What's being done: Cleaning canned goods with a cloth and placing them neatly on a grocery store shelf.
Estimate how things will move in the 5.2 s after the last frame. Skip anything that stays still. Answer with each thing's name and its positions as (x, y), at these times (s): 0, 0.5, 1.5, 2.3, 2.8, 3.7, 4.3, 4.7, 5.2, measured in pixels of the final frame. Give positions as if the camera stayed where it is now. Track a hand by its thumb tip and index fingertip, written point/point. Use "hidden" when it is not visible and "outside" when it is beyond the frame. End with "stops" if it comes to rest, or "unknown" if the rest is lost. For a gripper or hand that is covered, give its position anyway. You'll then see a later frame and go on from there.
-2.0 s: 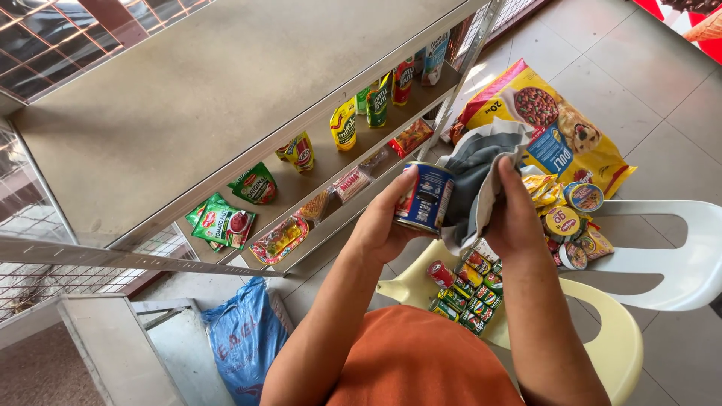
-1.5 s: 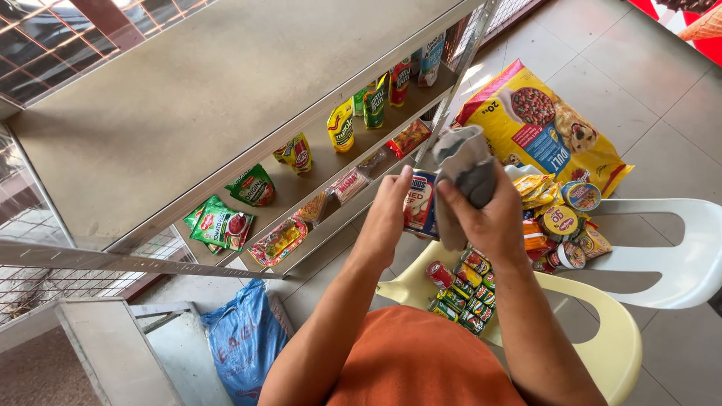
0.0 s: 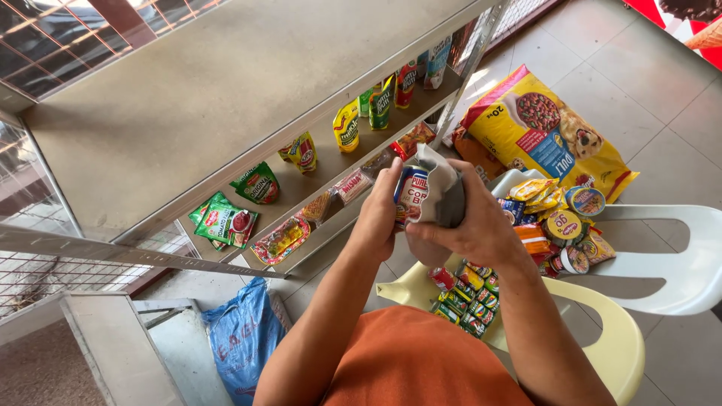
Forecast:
blue corned beef can: (417, 195) (421, 197) (407, 206) (404, 196) (406, 193) (414, 194) (422, 193) (419, 195) (416, 194)
gray cleaning cloth: (441, 200) (444, 200) (438, 181) (445, 166) (446, 162) (456, 167) (449, 186) (445, 196) (444, 186)
left hand: (395, 163)/(415, 170) (397, 169)/(407, 177) (391, 174)/(399, 183) (379, 162)/(392, 172) (389, 162)/(396, 167) (403, 170)/(401, 165) (395, 168)/(405, 162) (402, 167)/(420, 175) (393, 165)/(408, 172)
right hand: (417, 218)/(441, 164) (417, 216)/(433, 169) (416, 192)/(433, 166) (415, 175)/(433, 148) (422, 175)/(435, 144) (434, 178)/(445, 151) (427, 197)/(439, 158) (420, 223)/(430, 163) (426, 194)/(436, 165)

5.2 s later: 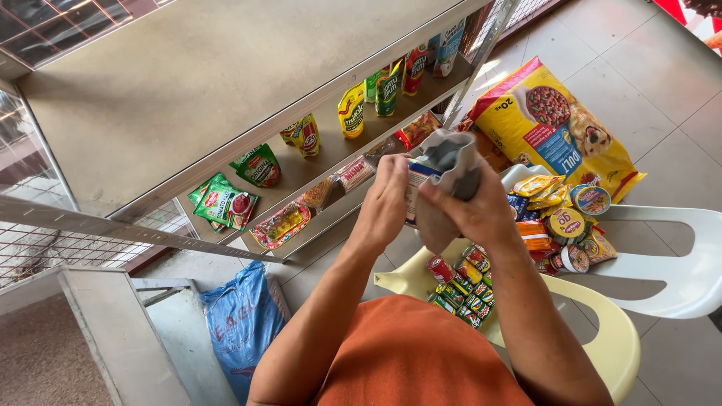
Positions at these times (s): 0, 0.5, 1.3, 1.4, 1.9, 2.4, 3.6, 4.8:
blue corned beef can: (419, 188) (409, 185) (428, 185) (427, 180) (421, 182) (407, 191) (391, 196) (394, 200)
gray cleaning cloth: (448, 182) (442, 187) (449, 188) (450, 186) (440, 189) (433, 186) (416, 206) (435, 183)
left hand: (397, 157)/(412, 165) (386, 156)/(416, 170) (413, 169)/(423, 161) (408, 166)/(418, 158) (406, 161)/(421, 174) (388, 158)/(403, 172) (361, 162)/(395, 168) (371, 161)/(392, 166)
right hand: (429, 189)/(441, 159) (419, 198)/(431, 160) (423, 207)/(443, 156) (422, 198)/(437, 158) (414, 208)/(431, 164) (415, 187)/(429, 155) (403, 237)/(410, 169) (412, 192)/(423, 161)

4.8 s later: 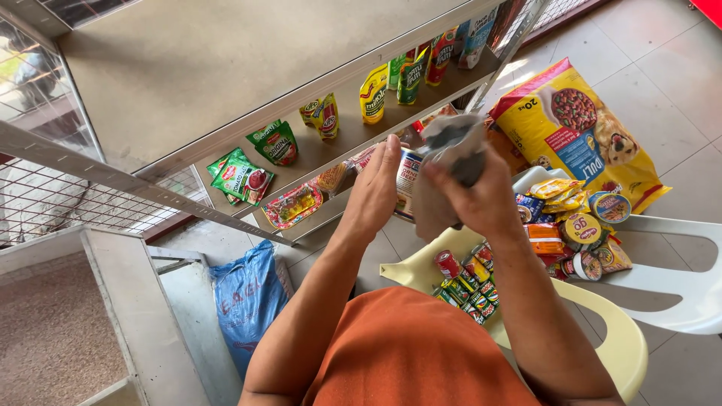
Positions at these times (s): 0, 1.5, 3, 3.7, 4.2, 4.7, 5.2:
blue corned beef can: (408, 180) (422, 173) (413, 176) (425, 183) (427, 180) (430, 173) (409, 166)
gray cleaning cloth: (451, 166) (457, 179) (446, 187) (475, 182) (469, 189) (495, 196) (441, 210)
left hand: (389, 138)/(409, 148) (451, 209)/(434, 138) (431, 215)/(430, 147) (446, 216)/(438, 150) (452, 210)/(441, 146) (446, 202)/(432, 137) (429, 201)/(415, 133)
right hand: (428, 173)/(441, 143) (435, 189)/(441, 154) (421, 215)/(426, 177) (455, 189)/(456, 172) (447, 197)/(450, 160) (466, 208)/(473, 169) (415, 242)/(425, 188)

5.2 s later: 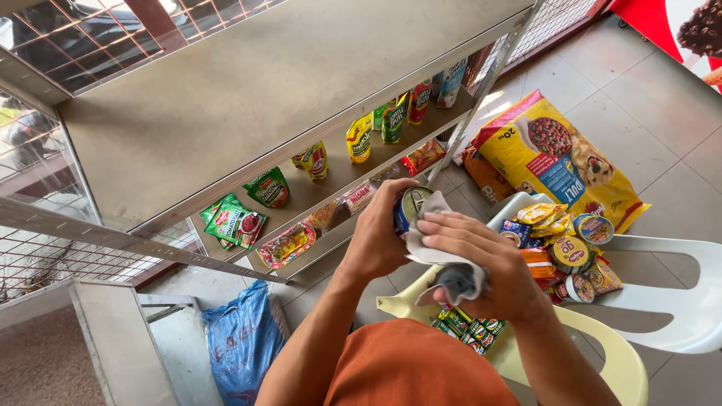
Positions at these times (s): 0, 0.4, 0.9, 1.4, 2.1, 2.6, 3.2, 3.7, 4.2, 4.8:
blue corned beef can: (411, 211) (428, 220) (419, 214) (415, 210) (419, 214) (422, 223) (423, 218) (421, 208) (429, 187) (419, 180)
gray cleaning cloth: (447, 257) (471, 219) (478, 215) (452, 247) (458, 240) (442, 235) (454, 222) (505, 217) (478, 216) (470, 212)
left hand: (433, 243)/(414, 181) (443, 249)/(427, 186) (431, 241)/(417, 182) (432, 238)/(418, 181) (436, 240)/(420, 184) (438, 243)/(434, 190) (450, 241)/(436, 180) (446, 218)/(425, 176) (421, 170)/(438, 174) (401, 163)/(433, 164)
right hand: (424, 291)/(429, 236) (447, 233)/(458, 193) (456, 226)/(465, 194) (436, 270)/(436, 231) (445, 254)/(451, 223) (426, 250)/(435, 218) (438, 231)/(446, 203) (525, 216)/(504, 200) (459, 235)/(471, 192) (447, 218)/(459, 181)

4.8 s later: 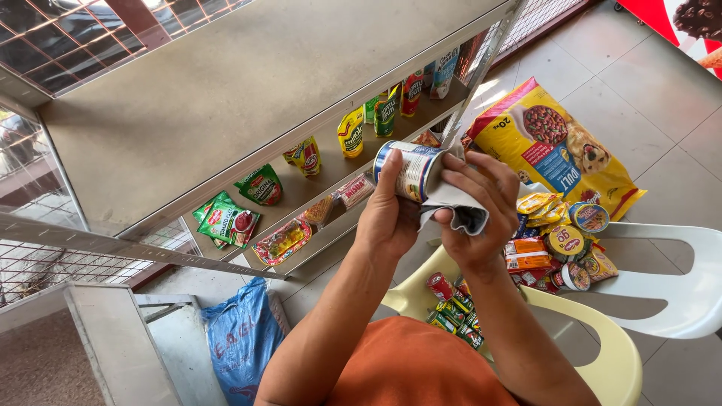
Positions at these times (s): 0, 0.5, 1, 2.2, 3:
gray cleaning cloth: (456, 203) (459, 202) (476, 204) (431, 233) (460, 274)
left hand: (388, 154)/(421, 154) (389, 153)/(420, 153) (388, 159)/(405, 157) (390, 163)/(408, 160) (351, 145)/(398, 147)
right hand: (432, 209)/(445, 171) (436, 210)/(450, 175) (474, 212)/(474, 183) (425, 234)/(430, 201) (456, 264)/(459, 261)

